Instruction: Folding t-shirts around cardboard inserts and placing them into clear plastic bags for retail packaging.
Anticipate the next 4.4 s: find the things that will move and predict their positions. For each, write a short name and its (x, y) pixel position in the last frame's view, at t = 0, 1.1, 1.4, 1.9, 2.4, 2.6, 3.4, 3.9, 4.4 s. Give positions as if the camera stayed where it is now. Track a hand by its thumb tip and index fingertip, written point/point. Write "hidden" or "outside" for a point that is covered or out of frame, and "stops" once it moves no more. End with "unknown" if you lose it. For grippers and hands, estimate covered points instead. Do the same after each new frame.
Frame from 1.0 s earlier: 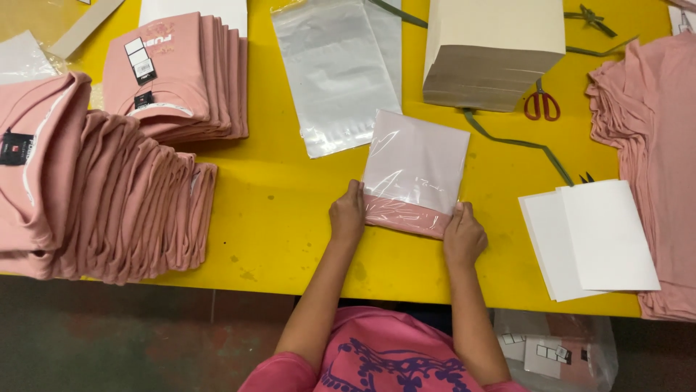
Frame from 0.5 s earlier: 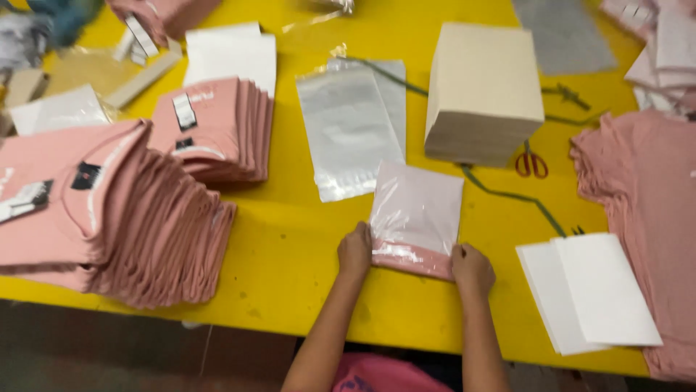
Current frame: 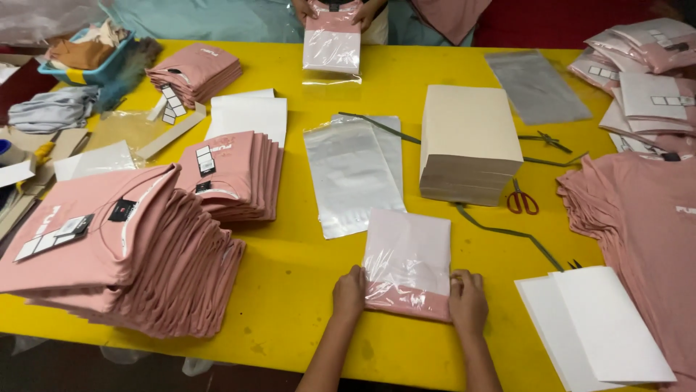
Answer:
pink t-shirt in clear plastic bag: (408, 266) (410, 278) (413, 275) (414, 275) (413, 277) (412, 277) (412, 280) (413, 282) (419, 274)
left hand: (363, 270)/(359, 280) (380, 294)/(361, 288) (380, 293)/(367, 277) (380, 291)/(370, 276) (377, 293)/(368, 278) (379, 291)/(369, 278) (378, 289)/(362, 275) (395, 331)/(398, 306) (393, 327)/(391, 281)
right hand: (456, 282)/(452, 276) (394, 289)/(391, 259) (391, 294)/(384, 266) (390, 293)/(387, 268) (391, 295)/(386, 265) (389, 294)/(387, 251) (387, 294)/(386, 255) (402, 303)/(401, 282) (407, 347)/(421, 297)

